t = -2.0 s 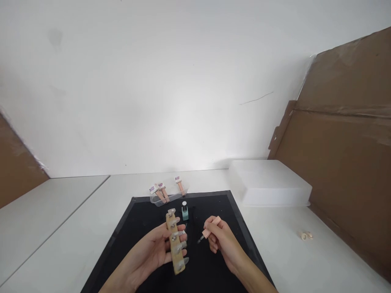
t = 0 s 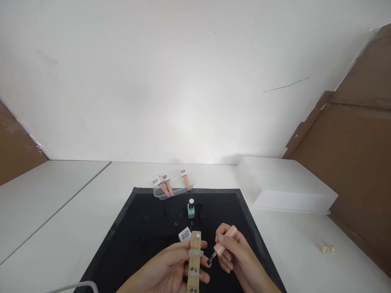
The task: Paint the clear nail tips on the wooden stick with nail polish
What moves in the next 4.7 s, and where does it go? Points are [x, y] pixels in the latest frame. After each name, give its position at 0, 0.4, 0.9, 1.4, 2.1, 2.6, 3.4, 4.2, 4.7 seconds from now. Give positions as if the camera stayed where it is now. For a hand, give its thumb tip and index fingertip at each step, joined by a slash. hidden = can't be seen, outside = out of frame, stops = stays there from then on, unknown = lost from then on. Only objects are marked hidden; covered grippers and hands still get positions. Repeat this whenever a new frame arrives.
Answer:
right hand: [216, 231]/[219, 242] [218, 233]/[218, 242] [219, 232]/[218, 241] [218, 232]/[217, 242] [215, 238]/[217, 246] [213, 248]/[215, 253] [214, 253]/[212, 257] [218, 253]/[216, 257] [220, 253]/[218, 257]

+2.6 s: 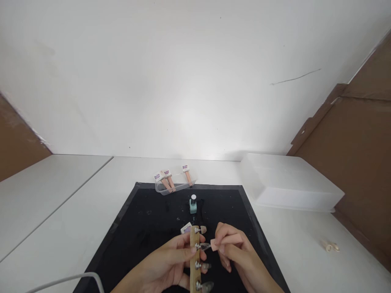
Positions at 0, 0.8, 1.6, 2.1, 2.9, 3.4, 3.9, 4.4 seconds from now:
right hand: [215, 246]/[218, 251] [216, 251]/[214, 256] [221, 251]/[218, 255] [222, 251]/[220, 256] [213, 254]/[212, 260] [215, 252]/[212, 258] [217, 249]/[216, 258] [213, 249]/[216, 263]

